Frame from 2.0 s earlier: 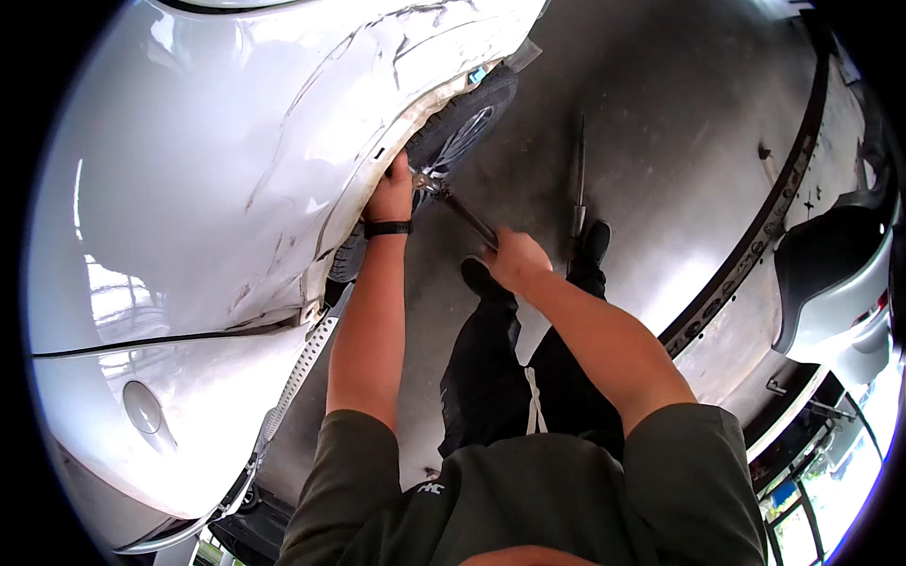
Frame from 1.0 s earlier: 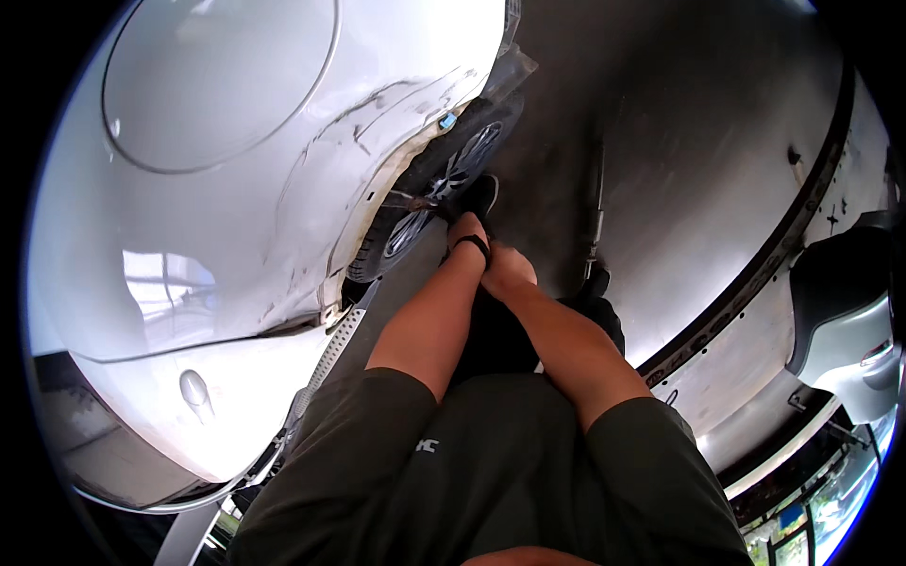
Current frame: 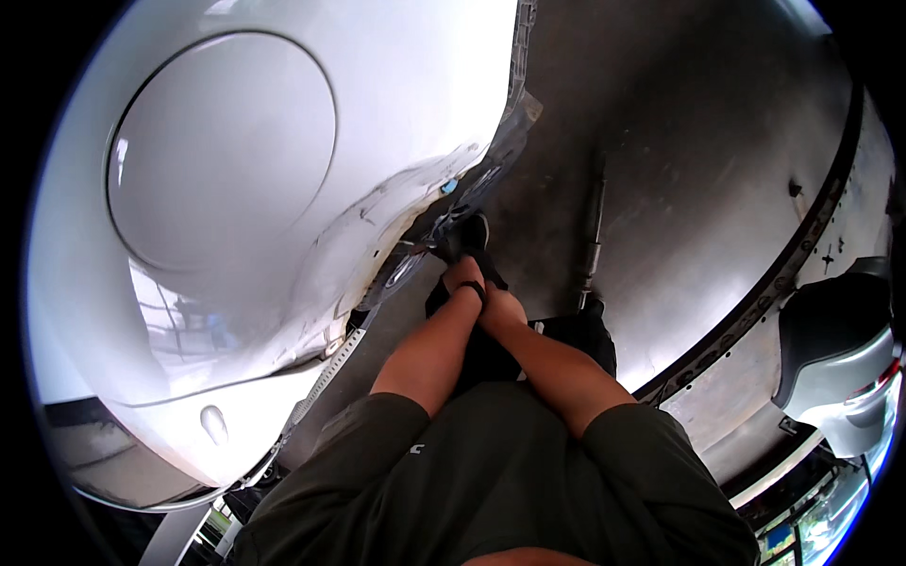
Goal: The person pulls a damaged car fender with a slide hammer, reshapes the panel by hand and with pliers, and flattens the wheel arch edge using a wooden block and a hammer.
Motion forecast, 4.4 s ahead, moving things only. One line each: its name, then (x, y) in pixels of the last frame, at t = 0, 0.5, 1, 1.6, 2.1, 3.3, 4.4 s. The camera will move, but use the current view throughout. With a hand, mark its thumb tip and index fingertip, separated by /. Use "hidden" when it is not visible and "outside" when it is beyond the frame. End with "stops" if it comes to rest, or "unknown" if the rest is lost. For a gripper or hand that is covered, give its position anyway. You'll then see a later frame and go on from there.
left hand: (467, 264)/(470, 272) (462, 251)/(468, 261) (471, 255)/(475, 263) (462, 245)/(469, 252) (471, 238)/(480, 251) (467, 241)/(477, 250) (463, 230)/(464, 238)
right hand: (480, 300)/(487, 288) (473, 300)/(485, 289) (485, 306)/(494, 299) (486, 309)/(496, 300) (488, 300)/(498, 292) (486, 287)/(492, 277) (487, 278)/(493, 269)

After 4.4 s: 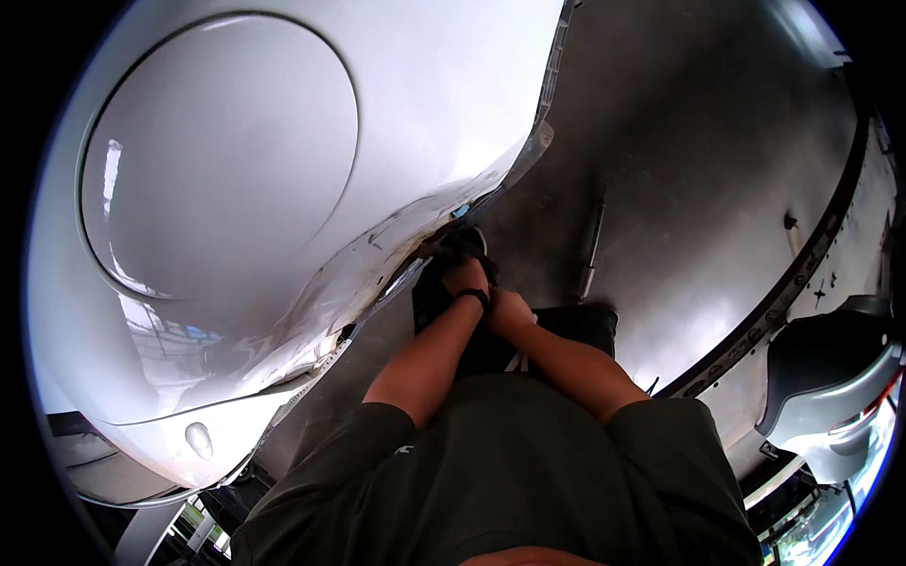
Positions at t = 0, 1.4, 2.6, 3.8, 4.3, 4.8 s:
L-shaped metal pry bar with flat blade: (446, 255) (445, 260) (452, 258) (448, 296) (437, 305) (422, 312)
left hand: (464, 250)/(464, 256) (461, 258)/(470, 268) (462, 258)/(473, 272) (471, 295)/(470, 308) (463, 304)/(459, 317) (445, 309)/(443, 321)
right hand: (485, 301)/(491, 291) (484, 304)/(493, 305) (482, 305)/(490, 298) (480, 353)/(490, 339) (467, 364)/(482, 348) (453, 367)/(467, 354)

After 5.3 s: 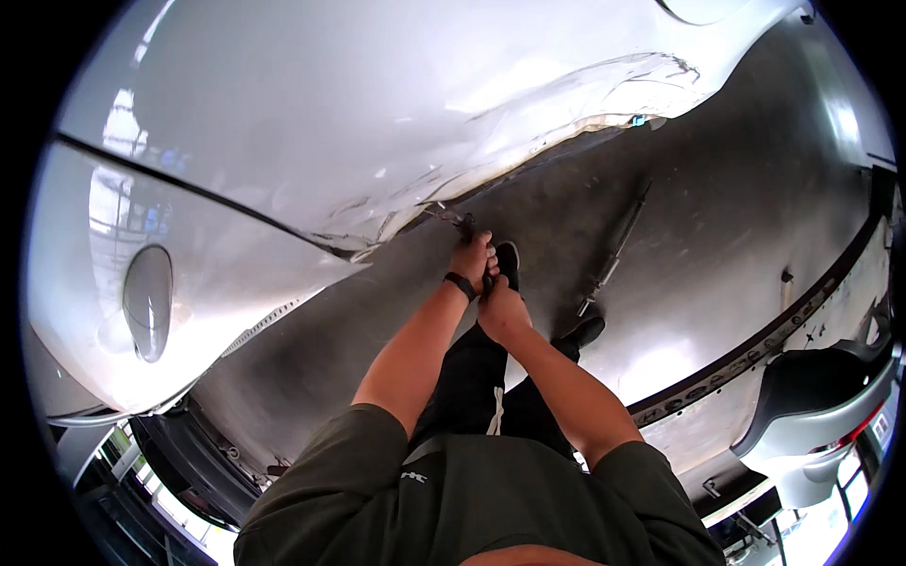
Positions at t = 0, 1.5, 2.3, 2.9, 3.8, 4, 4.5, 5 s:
L-shaped metal pry bar with flat blade: (466, 228) (486, 231) (484, 214) (477, 213) (474, 216) stops
left hand: (488, 235)/(482, 246) (444, 191)/(432, 182) (499, 222)/(503, 237) (496, 220)/(502, 237) (492, 224)/(497, 238) (500, 236)/(505, 253) (486, 239)/(492, 255) (491, 239)/(491, 255)
right hand: (485, 297)/(499, 287) (500, 292)/(514, 283) (497, 282)/(512, 259) (510, 287)/(515, 287) (499, 286)/(506, 286) (497, 284)/(507, 279) (500, 292)/(508, 268) (486, 289)/(499, 276)

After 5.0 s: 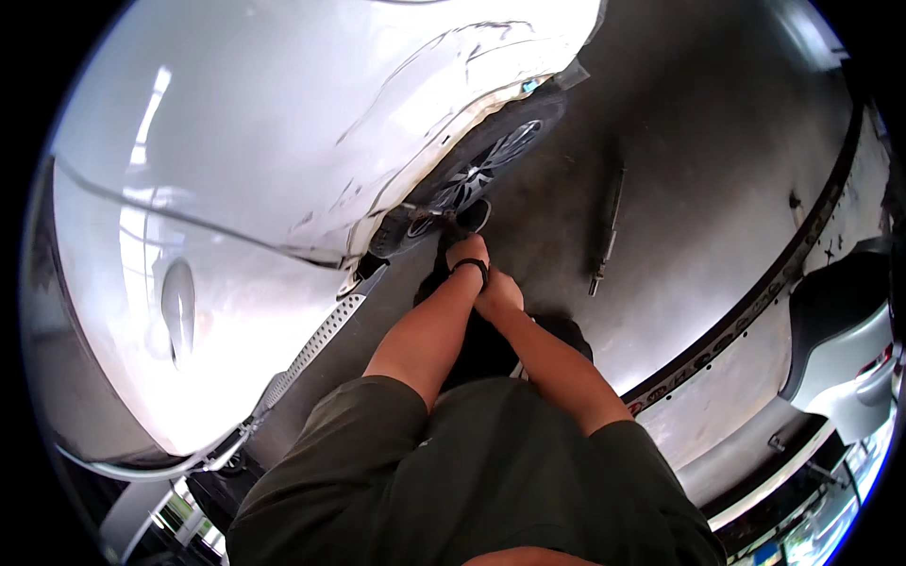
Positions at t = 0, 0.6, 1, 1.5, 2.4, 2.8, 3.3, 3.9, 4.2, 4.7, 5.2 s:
L-shaped metal pry bar with flat blade: (452, 226) (451, 219) (450, 221) (453, 232) (456, 235) (458, 235) (453, 235) (443, 277) (440, 284) (441, 287) (524, 357)
left hand: (473, 238)/(477, 253) (478, 234)/(483, 243) (473, 230)/(479, 249) (445, 322)/(442, 322) (435, 344)/(433, 342) (431, 340)/(429, 340) (428, 340)/(427, 340) (409, 353)/(407, 350) (405, 351)/(403, 346) (408, 352)/(407, 350) (409, 341)/(407, 335)
right hand: (471, 281)/(483, 268) (477, 286)/(489, 274) (483, 283)/(488, 274) (482, 283)/(487, 270) (483, 284)/(488, 272) (486, 286)/(488, 273) (483, 286)/(483, 274) (447, 317)/(454, 325) (446, 323)/(452, 329) (463, 324)/(467, 334) (500, 371)/(500, 381)

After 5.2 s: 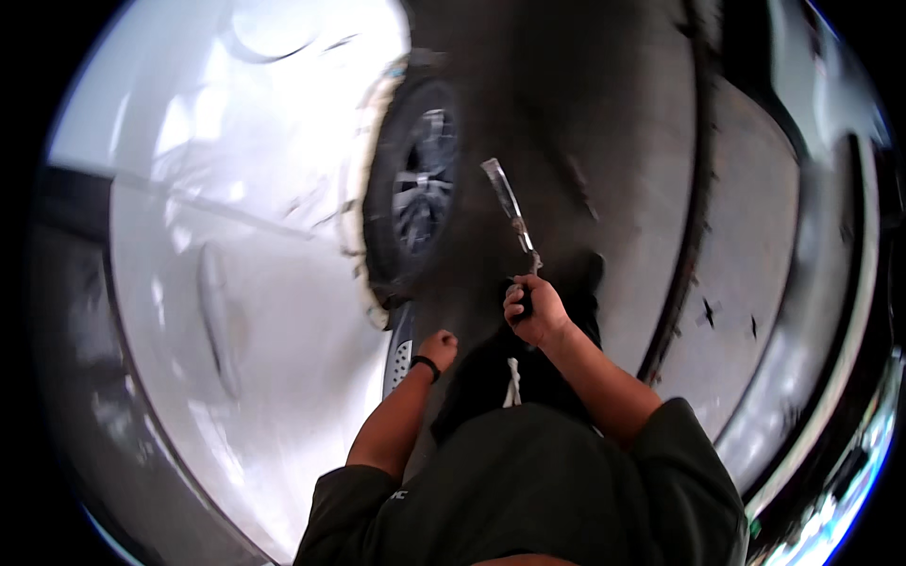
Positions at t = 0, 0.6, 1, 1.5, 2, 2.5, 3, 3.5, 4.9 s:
L-shaped metal pry bar with flat blade: (527, 246) (734, 296) (731, 311) (731, 311) (731, 311) (731, 311) hidden hidden hidden
left hand: (452, 339)/(450, 338) (473, 284)/(474, 288) (538, 228)/(537, 232) (595, 222)/(591, 224) (616, 385)/(613, 379) (574, 495)/(577, 486) outside/(542, 563) outside outside
right hand: (520, 276)/(525, 283) (710, 303)/(707, 307) (679, 350)/(677, 350) (529, 454)/(524, 451) (432, 479)/(433, 475) (430, 519)/(431, 518) (426, 544)/(427, 542) outside outside

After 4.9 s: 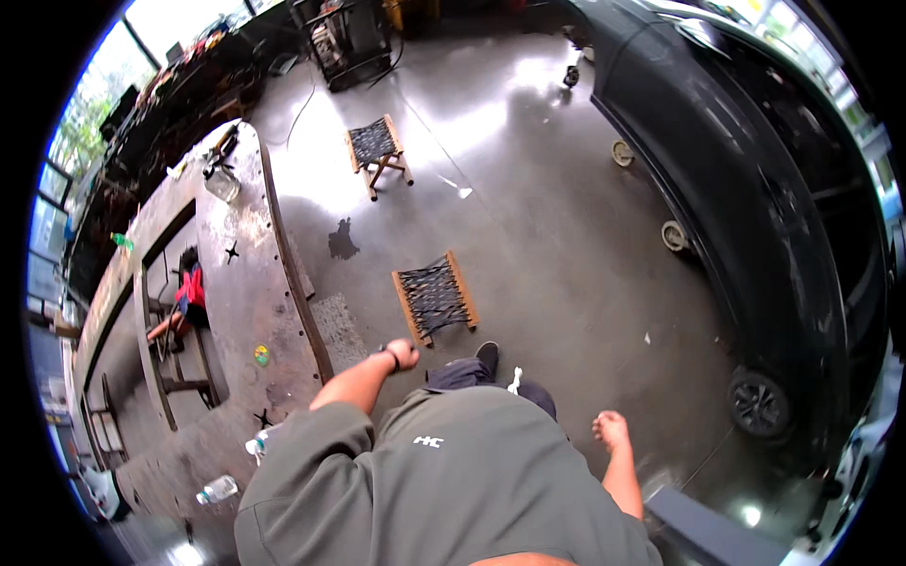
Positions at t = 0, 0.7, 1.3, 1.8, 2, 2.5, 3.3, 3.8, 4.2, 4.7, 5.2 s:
left hand: (417, 354)/(412, 354) (445, 235)/(442, 243) (416, 99)/(415, 106) (405, 85)/(406, 91) (399, 82)/(401, 88) (338, 62)/(339, 67) (310, 86)/(314, 89) (252, 114)/(255, 116) (245, 113)/(248, 115) (205, 135)/(207, 135) (168, 175)/(170, 173)
right hand: (602, 416)/(601, 414) (631, 175)/(629, 177) (571, 101)/(570, 104) (502, 38)/(502, 41) (469, 19)/(469, 21) (457, 27)/(458, 30) (343, 28)/(343, 31) (306, 44)/(308, 46) (284, 60)/(286, 61) (212, 80)/(214, 82) (210, 84)/(212, 85)

